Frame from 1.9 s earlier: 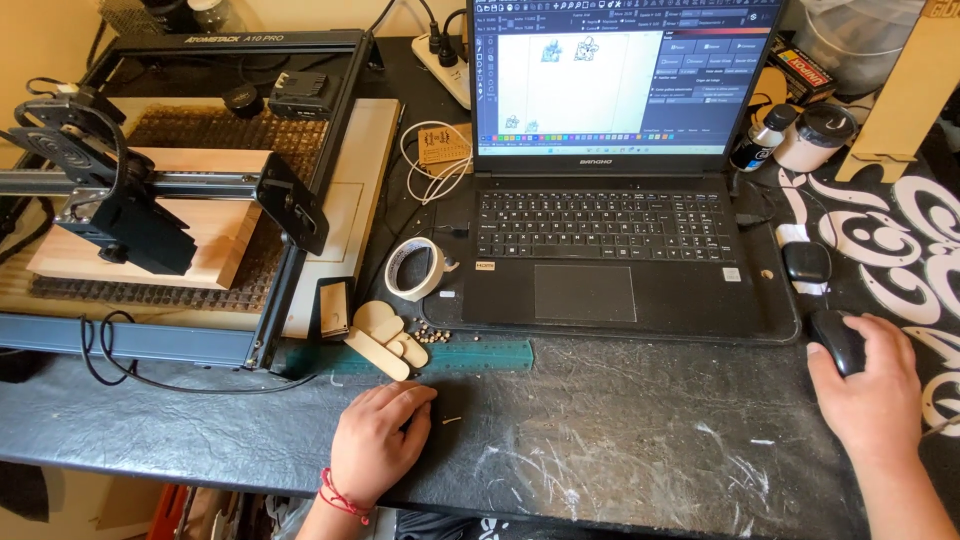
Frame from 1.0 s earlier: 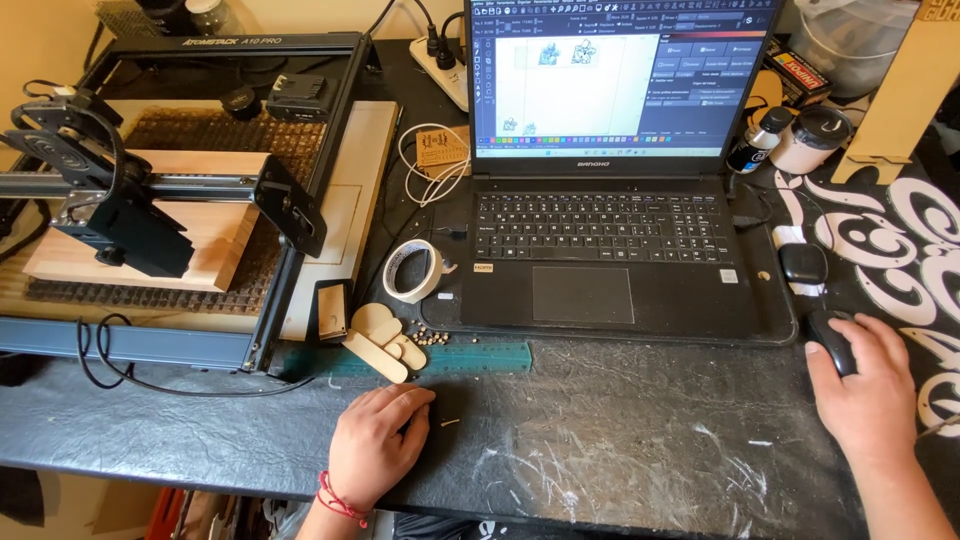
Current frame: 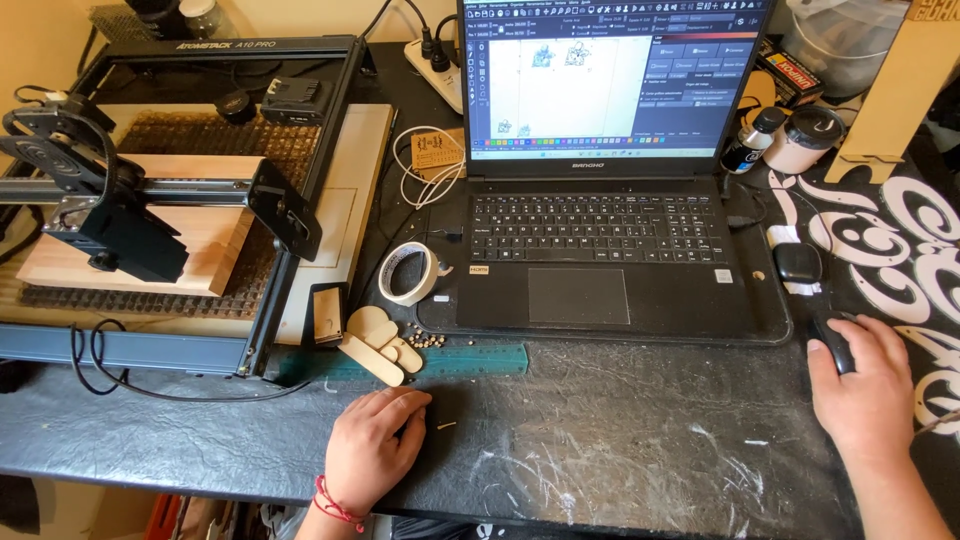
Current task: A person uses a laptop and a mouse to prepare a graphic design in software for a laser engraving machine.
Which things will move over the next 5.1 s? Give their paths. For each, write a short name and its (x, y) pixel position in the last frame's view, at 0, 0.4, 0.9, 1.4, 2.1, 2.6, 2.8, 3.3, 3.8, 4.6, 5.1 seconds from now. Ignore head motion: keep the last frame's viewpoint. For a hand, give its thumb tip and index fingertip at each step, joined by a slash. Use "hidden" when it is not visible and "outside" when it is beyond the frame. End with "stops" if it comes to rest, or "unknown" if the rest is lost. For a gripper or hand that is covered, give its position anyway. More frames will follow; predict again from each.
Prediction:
right hand: (818, 347)/(831, 327) (812, 348)/(822, 327) (816, 348)/(827, 325) (815, 344)/(831, 321) (812, 342)/(828, 317) (819, 344)/(829, 321) (820, 345)/(829, 320) (822, 348)/(849, 320) (822, 345)/(842, 312) (824, 347)/(838, 321) (822, 348)/(837, 321)

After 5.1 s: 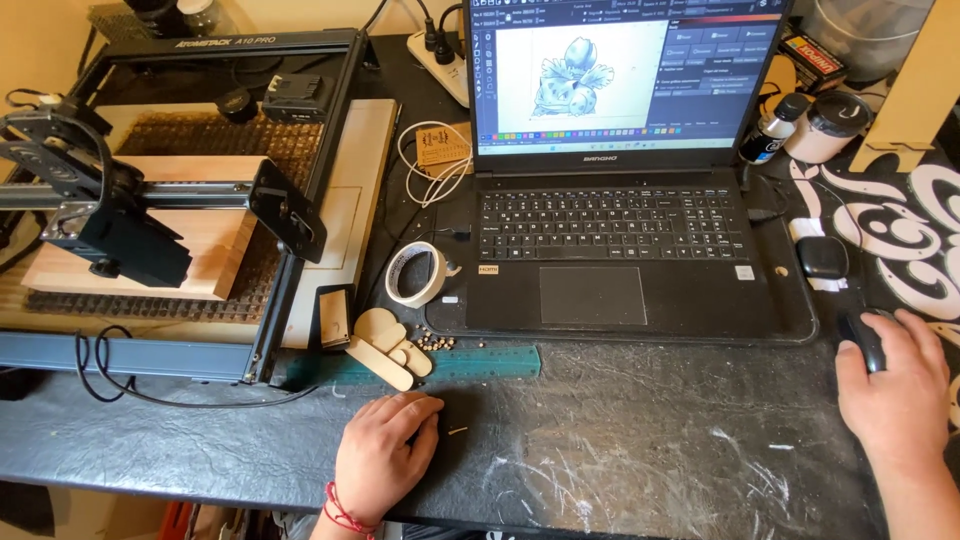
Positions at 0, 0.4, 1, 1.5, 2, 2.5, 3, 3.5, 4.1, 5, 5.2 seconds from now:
left hand: (433, 417)/(440, 406) (433, 418)/(441, 406) (433, 420)/(441, 406) (433, 415)/(438, 407) (495, 353)/(493, 315) (530, 326)/(519, 283) (585, 298)/(575, 256) (668, 453)/(680, 448) (653, 424)/(667, 429) (639, 417)/(655, 424) (640, 416)/(654, 418)
right hand: (852, 347)/(868, 319) (839, 343)/(853, 317) (856, 348)/(868, 319) (844, 348)/(858, 322) (837, 345)/(857, 316) (840, 344)/(855, 316) (841, 343)/(852, 316) (855, 342)/(878, 311) (699, 274)/(708, 238) (840, 357)/(864, 320) (850, 357)/(867, 324)

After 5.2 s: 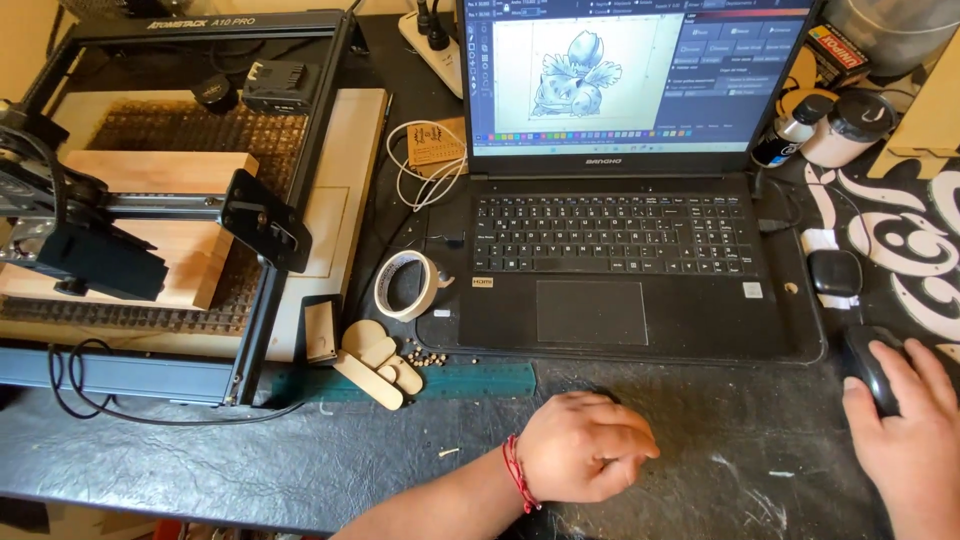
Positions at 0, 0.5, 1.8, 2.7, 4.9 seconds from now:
right hand: (859, 380)/(879, 346) (850, 361)/(870, 334) (853, 369)/(865, 345) (853, 369)/(866, 344) (841, 365)/(852, 340)

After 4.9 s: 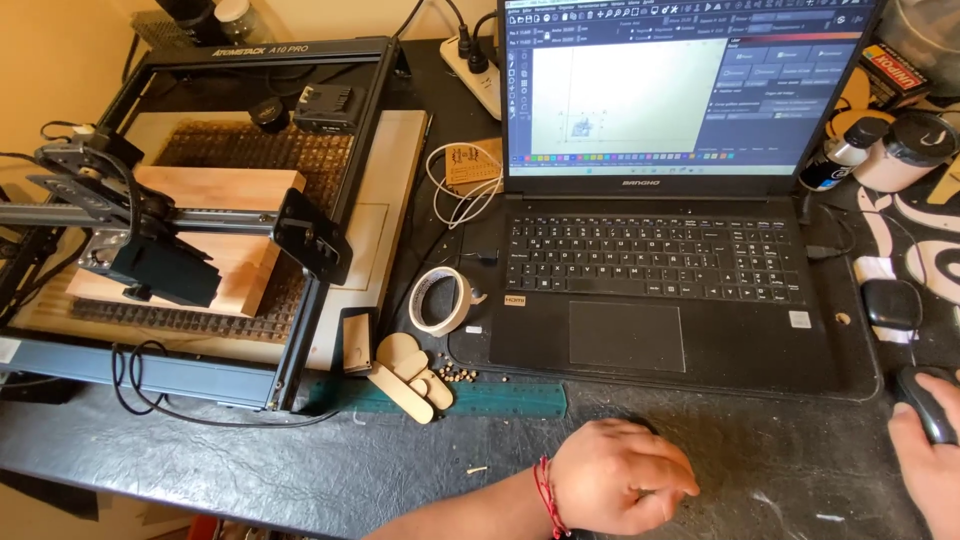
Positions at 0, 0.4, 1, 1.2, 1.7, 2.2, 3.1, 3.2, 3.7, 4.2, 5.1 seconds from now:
left hand: (677, 487)/(695, 493) (677, 486)/(695, 492) (681, 486)/(695, 493) (680, 486)/(695, 493) (687, 485)/(700, 494) (683, 488)/(698, 494) (698, 489)/(710, 497) (698, 489)/(710, 497) (690, 487)/(702, 496) (687, 490)/(700, 497) (709, 532)/(706, 531)
right hand: (903, 406)/(916, 379) (914, 409)/(933, 379) (919, 408)/(933, 382) (919, 410)/(932, 382) (920, 409)/(939, 381) (921, 404)/(938, 378) (915, 416)/(932, 382) (914, 415)/(932, 381) (919, 411)/(939, 382) stops

